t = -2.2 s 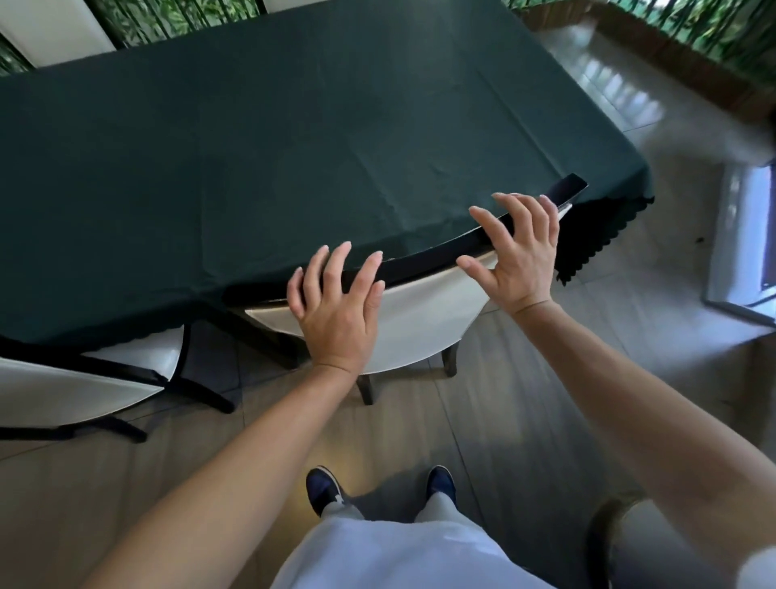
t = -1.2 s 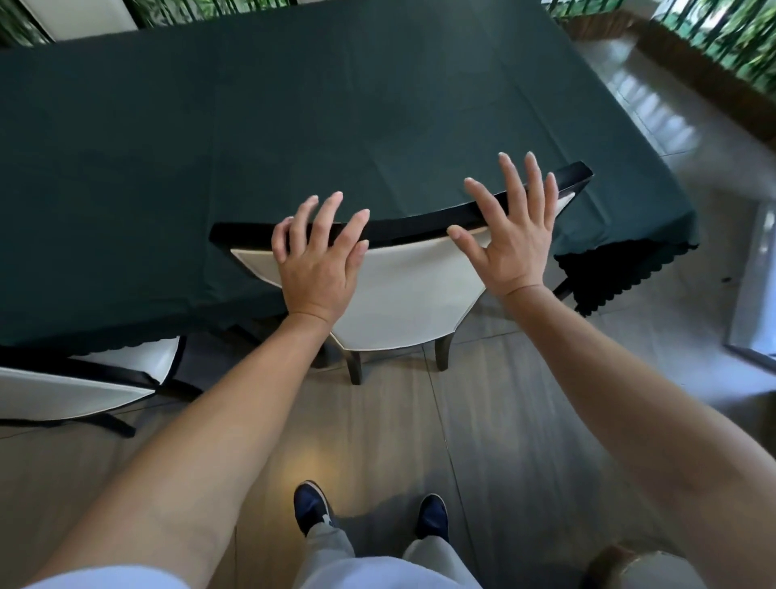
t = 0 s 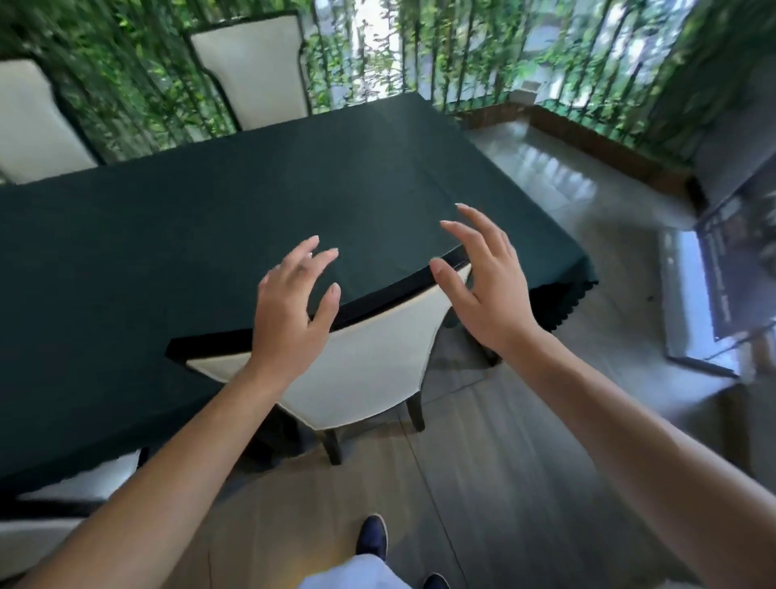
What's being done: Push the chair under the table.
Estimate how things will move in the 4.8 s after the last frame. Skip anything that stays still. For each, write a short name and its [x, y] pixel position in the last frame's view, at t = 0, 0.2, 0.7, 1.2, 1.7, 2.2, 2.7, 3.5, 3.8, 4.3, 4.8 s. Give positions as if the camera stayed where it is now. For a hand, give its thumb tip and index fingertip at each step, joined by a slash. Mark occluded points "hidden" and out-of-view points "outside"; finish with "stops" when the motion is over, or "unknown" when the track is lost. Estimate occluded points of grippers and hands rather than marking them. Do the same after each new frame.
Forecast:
left hand: [331, 283]/[332, 253] [385, 243]/[391, 216] [585, 192]/[593, 152] [769, 190]/[762, 153] [727, 135]/[715, 120] [672, 82]/[656, 73] [609, 64]/[585, 59] outside outside outside outside
right hand: [438, 256]/[446, 223] [495, 224]/[502, 190] [736, 245]/outside outside outside [769, 75]/[774, 52] [676, 42]/[666, 25] outside outside outside outside

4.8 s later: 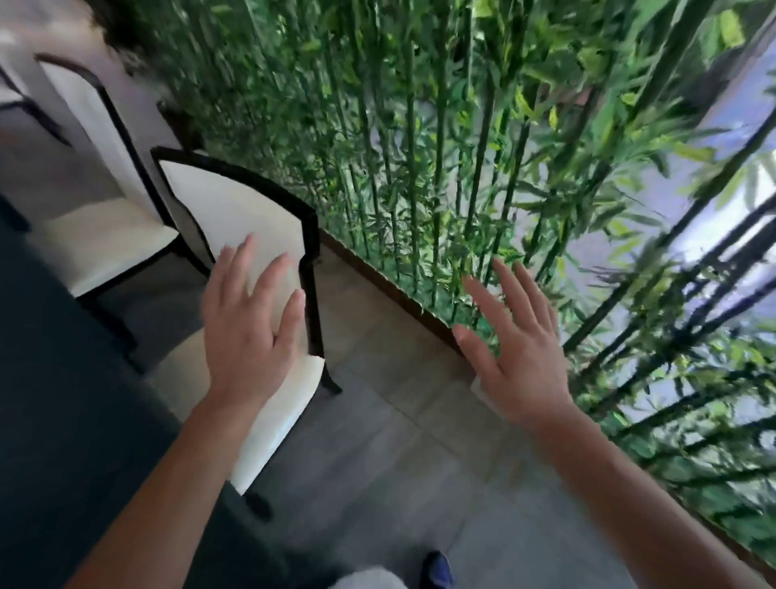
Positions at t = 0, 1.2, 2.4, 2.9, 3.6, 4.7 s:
left hand: [292, 292]/[279, 260] [236, 148]/[216, 143] [241, 162]/[225, 169] [244, 172]/[233, 180] [249, 180]/[240, 183] [240, 187]/[232, 191]
right hand: [463, 324]/[469, 280] [258, 138]/[244, 121] [208, 154]/[187, 165] [211, 156]/[185, 166] [213, 162]/[183, 167] [199, 164]/[171, 171]

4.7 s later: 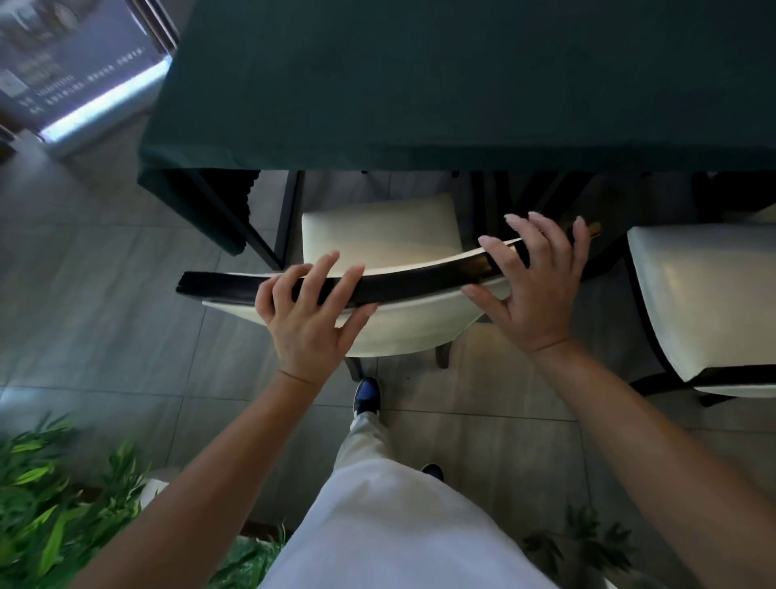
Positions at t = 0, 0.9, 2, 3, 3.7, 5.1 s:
cream chair with black frame: [394, 304] [384, 290] [375, 253] [379, 202] [354, 169] [320, 114]
left hand: [366, 290]/[350, 262] [353, 267]/[333, 239] [338, 213]/[321, 190] [348, 148]/[329, 126] [329, 114]/[314, 93] [285, 65]/[270, 43]
right hand: [470, 273]/[494, 233] [457, 253]/[480, 223] [432, 202]/[458, 163] [438, 132]/[463, 102] [416, 101]/[442, 74] [373, 57]/[405, 48]

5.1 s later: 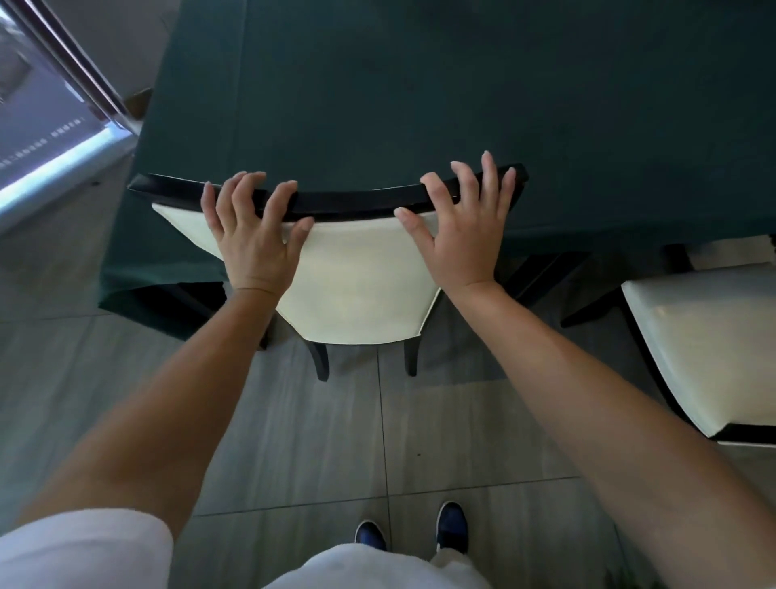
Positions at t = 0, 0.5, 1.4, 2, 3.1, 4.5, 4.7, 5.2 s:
left hand: [300, 207]/[280, 183] [320, 204]/[301, 179] [330, 206]/[309, 185] [375, 230]/[357, 189] outside outside outside outside
right hand: [409, 199]/[439, 181] [423, 192]/[447, 176] [427, 193]/[450, 168] [510, 206]/[508, 164] outside outside outside outside

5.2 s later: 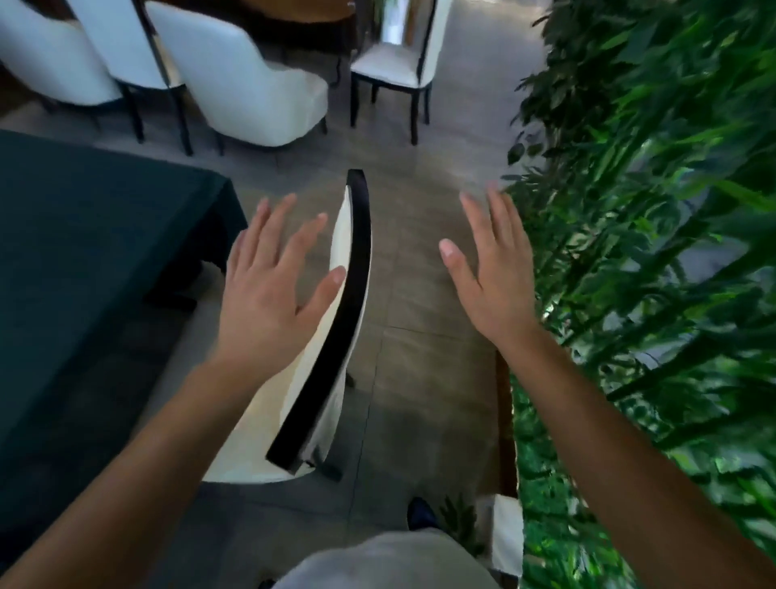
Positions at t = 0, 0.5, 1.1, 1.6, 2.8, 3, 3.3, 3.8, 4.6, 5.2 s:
cream chair with black frame: [309, 364] [309, 364] [309, 364] [309, 364] [305, 365] [293, 379] [286, 384] [278, 365] [240, 371] [214, 359]
left hand: [334, 267]/[316, 217] [305, 256]/[269, 228] [336, 311]/[295, 309] [341, 320]/[314, 322] [320, 312]/[288, 312] [293, 333]/[256, 339] [278, 345]/[236, 354] [279, 314]/[242, 322] [220, 314]/[180, 321] [180, 310]/[135, 312]
right hand: [449, 236]/[468, 193] [361, 203]/[351, 163] [363, 224]/[323, 207] [370, 239]/[334, 222] [341, 244]/[322, 224] [326, 262]/[311, 239] [318, 274]/[304, 251] [306, 247]/[290, 226] [255, 240]/[248, 222] [224, 227]/[217, 208]

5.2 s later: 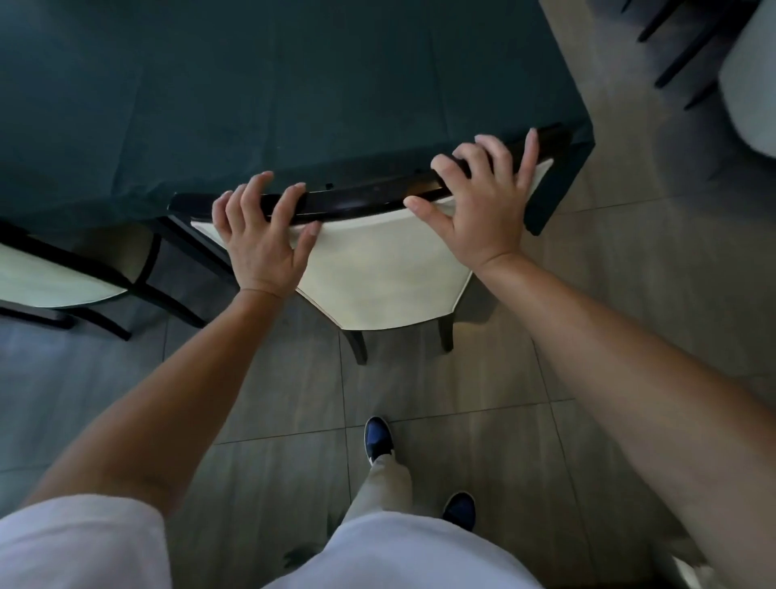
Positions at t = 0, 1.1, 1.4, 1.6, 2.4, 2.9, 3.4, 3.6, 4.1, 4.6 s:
cream chair with black frame: [382, 257] [370, 211] [375, 199] [374, 218] [366, 195] [369, 163] [375, 141] [362, 140] [356, 139] [341, 121]
left hand: [310, 212]/[291, 182] [295, 152]/[274, 118] [298, 133]/[276, 97] [301, 166]/[278, 130] [303, 132]/[279, 107] [315, 101]/[298, 81] [328, 80]/[309, 70] [309, 77]/[293, 77] [305, 81]/[290, 83] [296, 77]/[288, 53]
right hand: [418, 186]/[450, 164] [399, 125]/[426, 77] [397, 99]/[423, 39] [399, 141]/[422, 88] [391, 127]/[412, 92] [404, 92]/[425, 64] [416, 69]/[438, 44] [399, 68]/[420, 46] [392, 68]/[413, 51] [383, 70]/[406, 51]

